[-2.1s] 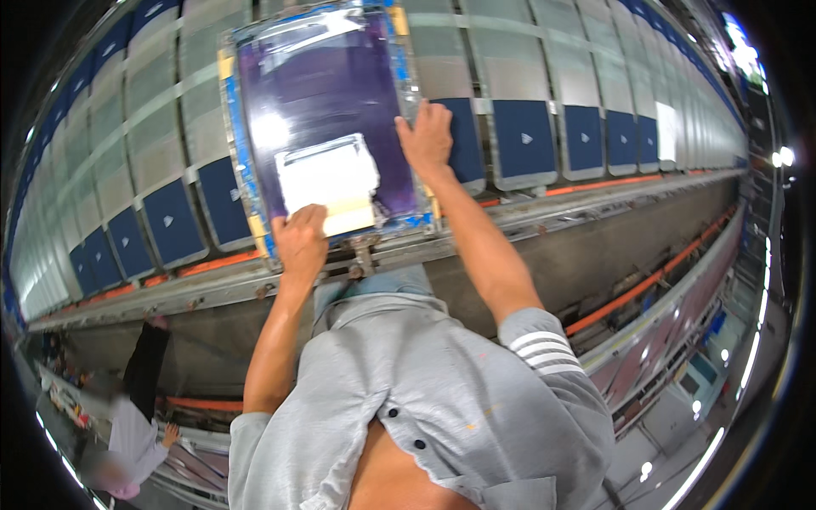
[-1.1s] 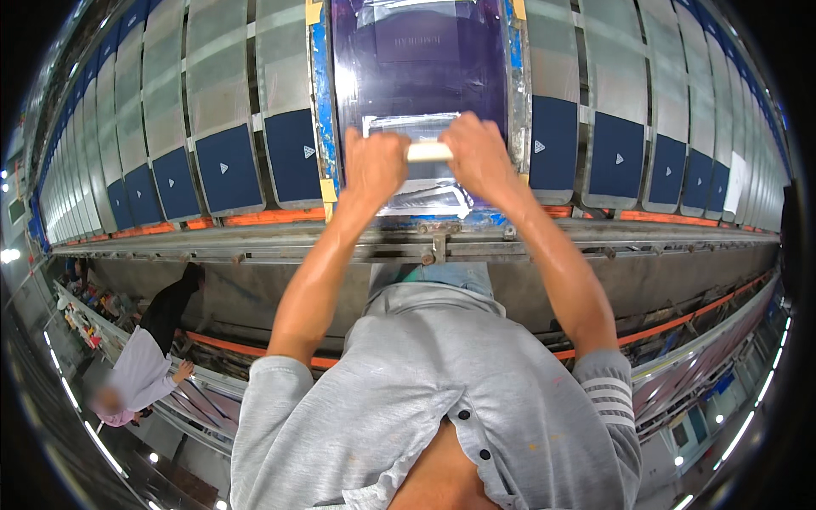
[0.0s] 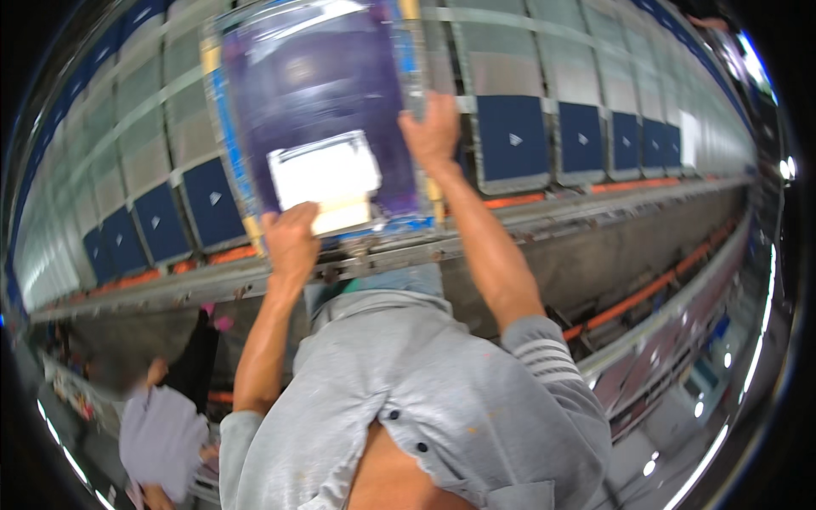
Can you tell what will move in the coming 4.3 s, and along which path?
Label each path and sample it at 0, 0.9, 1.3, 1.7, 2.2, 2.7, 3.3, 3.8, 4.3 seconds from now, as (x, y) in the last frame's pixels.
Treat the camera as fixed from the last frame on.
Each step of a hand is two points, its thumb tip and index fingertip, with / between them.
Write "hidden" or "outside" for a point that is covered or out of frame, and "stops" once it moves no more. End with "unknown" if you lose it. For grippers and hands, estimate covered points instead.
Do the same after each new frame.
purple screen-printing frame: (323, 117) (304, 112) (360, 93) (360, 93) (360, 93) (234, 102) (358, 132) (345, 114) (345, 114)
wooden squeegee with white ink: (334, 214) (315, 222) (368, 147) (369, 119) (384, 142) (225, 182) (377, 243) (409, 224) (330, 196)
left hand: (307, 223)/(320, 205) (278, 232)/(292, 211) (333, 160)/(346, 151) (333, 133)/(348, 129) (348, 159)/(366, 147) (206, 195)/(211, 171) (341, 255)/(355, 234) (371, 234)/(382, 217) (300, 193)/(312, 190)
right hand: (409, 113)/(431, 95) (368, 110)/(395, 77) (398, 151)/(395, 144) (399, 124)/(395, 120) (465, 101)/(490, 83) (302, 70)/(319, 44) (457, 123)/(483, 101) (478, 134)/(491, 100) (362, 179)/(356, 179)

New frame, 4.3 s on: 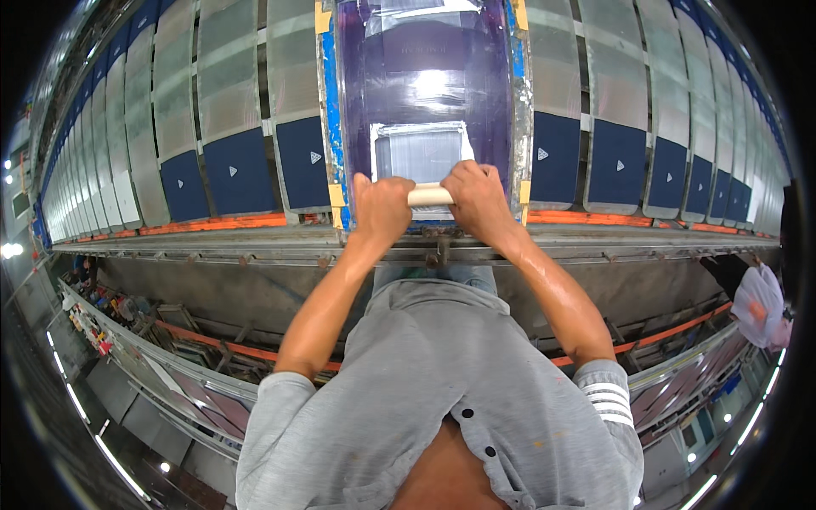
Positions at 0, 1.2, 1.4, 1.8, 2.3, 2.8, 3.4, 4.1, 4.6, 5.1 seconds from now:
purple screen-printing frame: (426, 99) (448, 132) (390, 130) (435, 128) (448, 136) (448, 136) (448, 136) (436, 119) (372, 105) (382, 108)
wooden squeegee with white ink: (428, 195) (431, 247) (372, 242) (436, 225) (443, 209) (449, 217) (454, 204) (430, 222) (296, 218) (284, 154)
left hand: (403, 187)/(413, 186) (405, 247)/(418, 232) (350, 244)/(362, 231) (407, 230)/(418, 222) (423, 214)/(433, 205) (427, 208)/(439, 205) (424, 203)/(437, 198) (408, 224)/(421, 208) (271, 224)/(282, 214) (270, 162)/(283, 154)
right hand: (456, 187)/(452, 186) (513, 159)/(537, 143) (455, 160)/(477, 142) (514, 149)/(536, 133) (497, 168)/(509, 148) (474, 212)/(467, 205) (481, 203)/(484, 182) (514, 140)/(534, 128) (391, 123)/(418, 103) (297, 153)/(306, 124)

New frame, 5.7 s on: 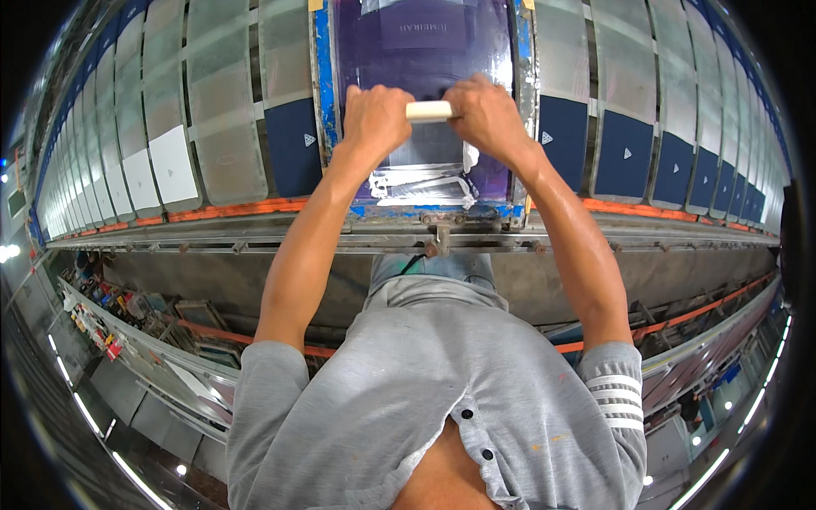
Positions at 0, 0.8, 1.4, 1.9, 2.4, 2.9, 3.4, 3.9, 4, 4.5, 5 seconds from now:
purple screen-printing frame: (423, 84) (419, 88) (460, 88) (427, 94) (418, 88) (418, 88) (418, 88) (427, 97) (389, 99) (387, 85) (443, 61)
wooden squeegee with white ink: (427, 111) (422, 183) (471, 184) (427, 186) (428, 151) (424, 157) (423, 139) (414, 192) (354, 188) (292, 186) (244, 216)
left hand: (396, 121)/(410, 120) (394, 185)/(409, 161) (435, 182)/(449, 173) (402, 181)/(414, 176) (402, 151)/(415, 147) (400, 158)/(412, 154) (390, 145)/(407, 133) (383, 192)/(399, 176) (330, 190)/(346, 172) (281, 185)/(290, 174) (238, 211)/(242, 196)
right hand: (459, 120)/(453, 118) (506, 95)/(531, 80) (548, 108)/(571, 93) (502, 103)/(523, 87) (456, 151)/(448, 145) (451, 159)/(445, 153) (499, 113)/(532, 101) (518, 121)/(538, 109) (462, 121)/(484, 107) (401, 132)/(434, 111) (431, 225)/(433, 230)

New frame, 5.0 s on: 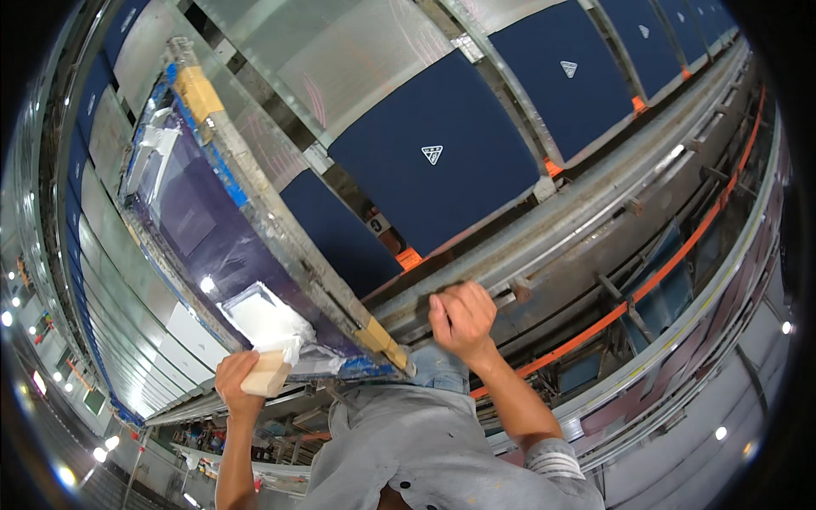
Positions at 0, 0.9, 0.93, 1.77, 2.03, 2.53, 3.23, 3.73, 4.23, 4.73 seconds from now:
purple screen-printing frame: (229, 242) (229, 242) (229, 242) (229, 242) (229, 242) (229, 242) (229, 242) (229, 242) (254, 249) (233, 458)
wooden squeegee with white ink: (268, 371) (257, 413) (256, 413) (220, 392) (209, 402) (212, 407) (210, 409) (229, 394) (230, 330) (283, 470)
left hand: (261, 370)/(255, 357) (255, 406)/(244, 394) (254, 407)/(243, 395) (222, 398)/(214, 383) (219, 407)/(207, 391) (217, 407)/(211, 397) (208, 408)/(206, 400) (233, 394)/(222, 384) (242, 348)/(233, 345) (284, 481)/(273, 462)
right hand: (435, 296)/(441, 300) (438, 355)/(441, 351) (437, 355)/(440, 351) (366, 347)/(373, 349) (350, 359)/(361, 361) (343, 375)/(356, 372) (341, 379)/(355, 375) (343, 360)/(357, 344) (356, 281)/(372, 253) (390, 401)/(374, 378)

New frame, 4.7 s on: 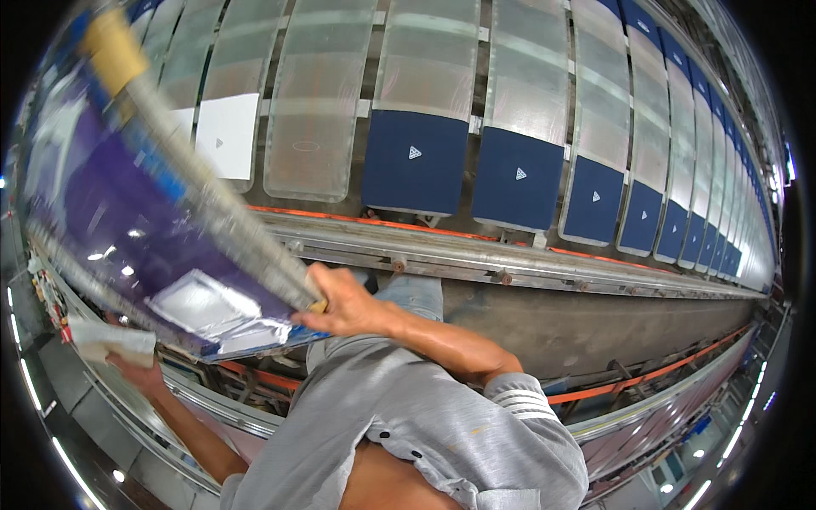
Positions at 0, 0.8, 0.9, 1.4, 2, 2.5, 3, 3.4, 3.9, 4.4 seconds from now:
purple screen-printing frame: (153, 223) (199, 314) (202, 314) (216, 303) (220, 305) (209, 314) (157, 390) (178, 443) (161, 472) (120, 251)
wooden squeegee with white ink: (112, 343) (176, 459) (176, 465) (175, 457) (177, 456) (186, 467) (147, 449) (137, 406) (146, 422) (88, 388)
left hand: (106, 354)/(107, 328) (165, 471)/(165, 434) (166, 472)/(165, 447) (170, 463)/(157, 440) (168, 461)/(160, 441) (182, 474)/(171, 450) (160, 477)/(158, 461) (138, 425)/(139, 405) (141, 437)/(140, 413) (95, 400)/(91, 389)
right hand: (299, 323)/(302, 290) (346, 422)/(322, 404) (354, 426)/(328, 406) (360, 429)/(344, 411) (364, 431)/(350, 414) (361, 420)/(337, 402) (344, 430)/(333, 414) (255, 274)/(241, 285) (49, 373)/(49, 355) (47, 243)/(60, 201)

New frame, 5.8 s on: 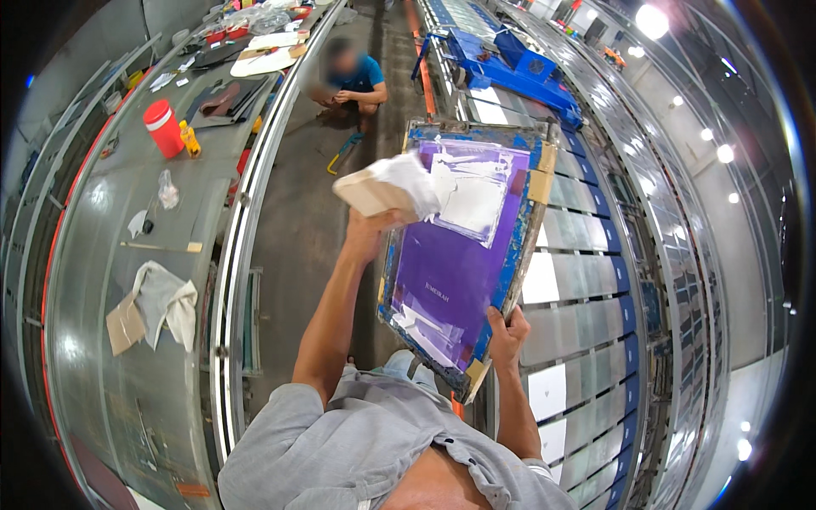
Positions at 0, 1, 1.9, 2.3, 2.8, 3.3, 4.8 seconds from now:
purple screen-printing frame: (459, 252) (446, 114) (582, 206) (582, 229) (529, 203) (487, 167) (449, 122)
wooden squeegee with white ink: (386, 190) (345, 151) (484, 102) (501, 89) (478, 80) (459, 72) (438, 58)
left hand: (397, 213)/(393, 189) (344, 149)/(347, 143) (473, 86)/(495, 108) (486, 69)/(510, 101) (468, 68)/(477, 90) (454, 63)/(455, 78) (438, 52)/(437, 62)
right hand: (491, 308)/(493, 310) (504, 178)/(507, 182) (640, 273)/(631, 294) (608, 271)/(612, 297) (543, 221)/(544, 240) (495, 176)/(496, 187) (469, 138)/(480, 150)

